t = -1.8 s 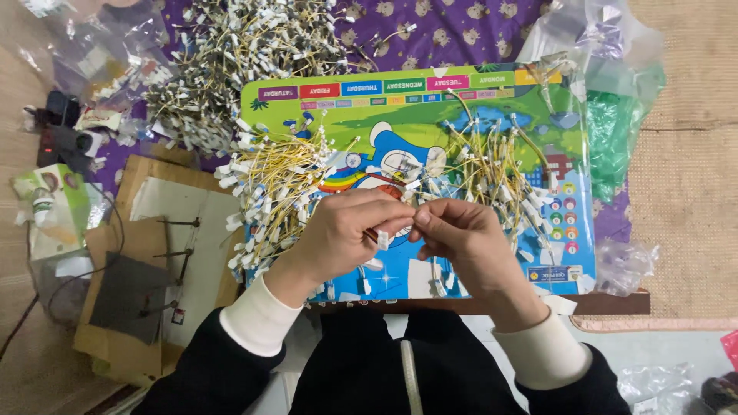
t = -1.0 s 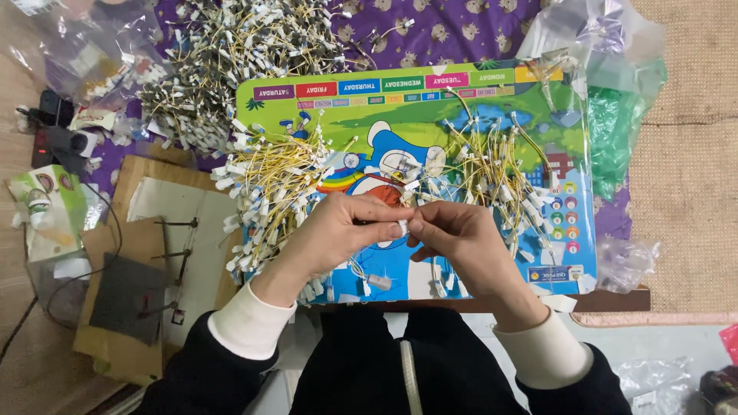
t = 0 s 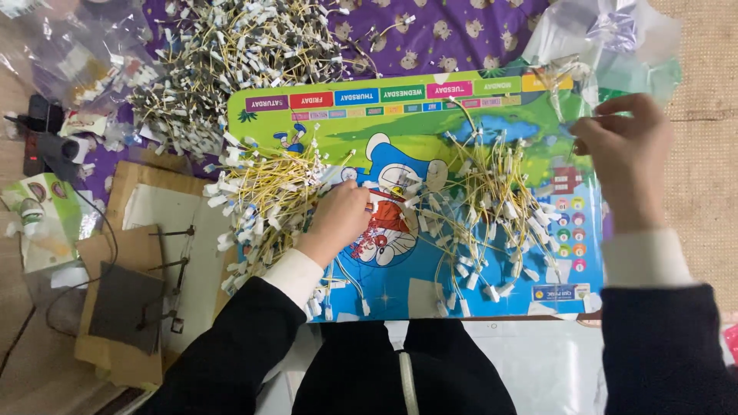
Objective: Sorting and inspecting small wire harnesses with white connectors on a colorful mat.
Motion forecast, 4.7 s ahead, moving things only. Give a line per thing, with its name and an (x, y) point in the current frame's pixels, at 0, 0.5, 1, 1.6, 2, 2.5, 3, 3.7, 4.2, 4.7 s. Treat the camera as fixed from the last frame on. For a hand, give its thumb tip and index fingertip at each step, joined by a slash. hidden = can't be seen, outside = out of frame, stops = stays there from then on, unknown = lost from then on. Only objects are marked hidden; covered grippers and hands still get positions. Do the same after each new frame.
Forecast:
yellow wire with white connector: (567, 129) (485, 214) (439, 253) (400, 232) (380, 248) (378, 285) (377, 305) (282, 210) hidden hidden
yellow wire with white connector: hidden hidden hidden hidden hidden hidden hidden hidden (482, 130) (482, 243)
left hand: (364, 208)/(365, 207) (377, 213)/(378, 208) (400, 186)/(397, 184) (412, 238)/(417, 233) (414, 270)/(414, 257) (403, 275)/(412, 272) (394, 289)/(406, 288) (278, 212)/(284, 202) (342, 224)/(351, 219) (446, 258)/(455, 252)
right hand: (570, 124)/(593, 113) (493, 211)/(487, 197) (451, 257)/(446, 254) (418, 233)/(408, 238) (414, 251)/(404, 251) (415, 271)/(420, 251) (410, 280)/(403, 283) (523, 159)/(524, 155) (484, 132)/(488, 127) (501, 240)/(496, 225)

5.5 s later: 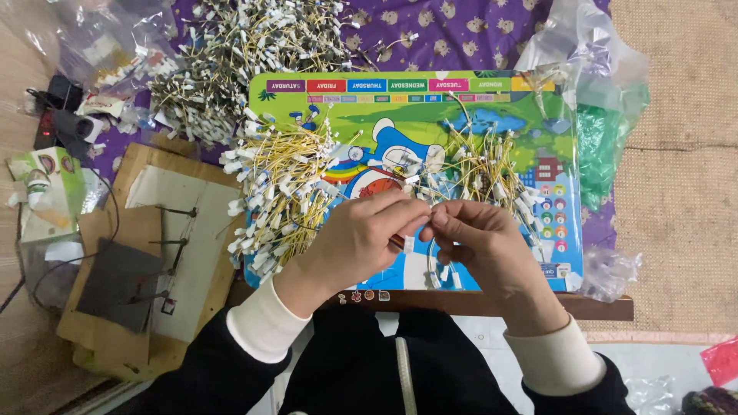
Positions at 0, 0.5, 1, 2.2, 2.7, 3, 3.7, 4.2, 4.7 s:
smaller bundle of yellow wires with white connectors: (487, 179) (487, 179) (487, 179) (476, 168) (489, 170) (511, 173) (639, 217) (567, 216) hidden
yellow wire with white connector: (427, 217) (394, 236) (407, 218) hidden hidden hidden hidden hidden hidden
yellow wire with white connector: hidden hidden hidden (433, 253) (433, 253) (433, 253) (433, 253) (448, 258) (467, 157)
yellow wire with white connector: hidden hidden hidden (461, 119) (461, 119) (461, 119) (461, 119) (461, 119) (506, 137)
left hand: (419, 214)/(428, 214) (413, 215)/(429, 210) (405, 216)/(420, 201) (371, 227)/(368, 180) (424, 162)/(421, 147) (478, 177)/(476, 158) (618, 224)/(614, 224) (495, 247)/(482, 218) (498, 165)/(490, 161)
right hand: (431, 216)/(427, 221) (422, 212)/(414, 221) (420, 214)/(414, 221) (440, 228)/(485, 168) (483, 204)/(525, 154) (488, 188)/(507, 179) (613, 201)/(617, 201) (544, 229)/(561, 214) (542, 133)/(541, 126)

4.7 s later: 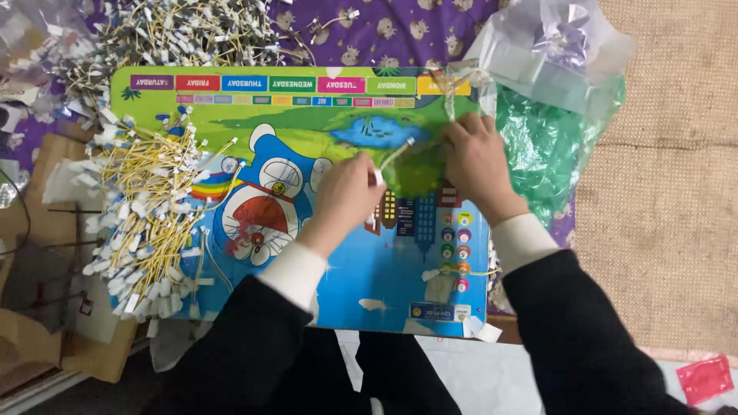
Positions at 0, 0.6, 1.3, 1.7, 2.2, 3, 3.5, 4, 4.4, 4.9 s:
large bundle of yellow wires with white connectors: (150, 213) (150, 213) (150, 213) (143, 198) (107, 220) (50, 225) (47, 238) (102, 243) (103, 258) (103, 258)
wooden board with white sheet and clamps: (58, 254) (58, 254) (58, 254) (58, 254) (58, 254) (58, 254) (58, 254) (58, 254) (61, 257) (36, 269)
yellow wire with white connector: (390, 161) (518, 257) hidden hidden hidden hidden hidden hidden hidden hidden
yellow wire with white connector: (447, 136) (524, 232) hidden hidden hidden hidden hidden hidden hidden hidden
left hand: (380, 188)/(373, 182) (511, 259)/(516, 249) (269, 262)/(208, 211) (197, 263)/(112, 201) (86, 225)/(98, 135) (107, 234)/(91, 183) (63, 245)/(52, 217) outside (4, 296)/(27, 294) (16, 305)/(42, 303)
right hand: (447, 146)/(445, 138) (509, 245)/(519, 222) (449, 234)/(452, 224) (194, 282)/(186, 255) (101, 278)/(180, 267) (85, 185)/(90, 200) (46, 223)/(74, 234) (123, 227)/(158, 230) (161, 161)/(177, 158) (65, 173)/(110, 181)

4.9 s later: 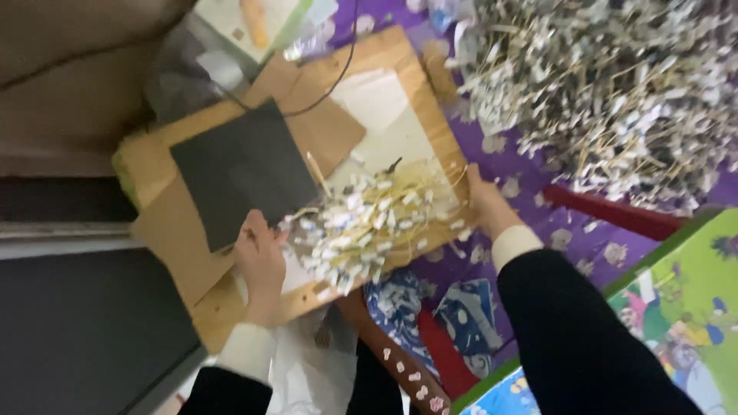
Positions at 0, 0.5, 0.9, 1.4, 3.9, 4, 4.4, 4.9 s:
wooden board with white sheet and clamps: (302, 194) (247, 237) (271, 311) outside outside outside outside outside
left hand: (257, 219)/(275, 232) (110, 307)/(162, 323) outside outside outside outside outside outside
right hand: (461, 161)/(463, 188) (527, 168)/(519, 200) outside/(707, 309) outside unknown

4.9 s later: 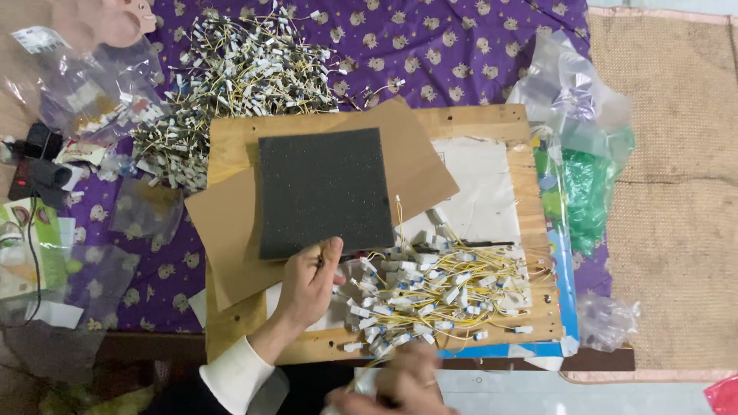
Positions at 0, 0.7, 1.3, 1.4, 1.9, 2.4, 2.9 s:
dark gray square pad: (324, 193) (324, 207) (270, 219) (279, 233) (288, 229) (294, 225) (280, 231)
yellow wire with white connector: hidden (488, 271) (461, 253) (456, 249) (387, 267) (329, 270) (333, 271)
left hand: (338, 245)/(327, 278) (303, 228)/(258, 206) (258, 246)/(275, 236) (296, 276)/(293, 242) (327, 206)/(316, 192) (324, 203)/(324, 178) (306, 202)/(294, 201)
right hand: (336, 397)/(361, 384) (521, 286)/(514, 269) (499, 285)/(494, 278) (493, 289)/(481, 266) (407, 271)/(400, 268) (344, 268)/(342, 264) (353, 277)/(345, 265)

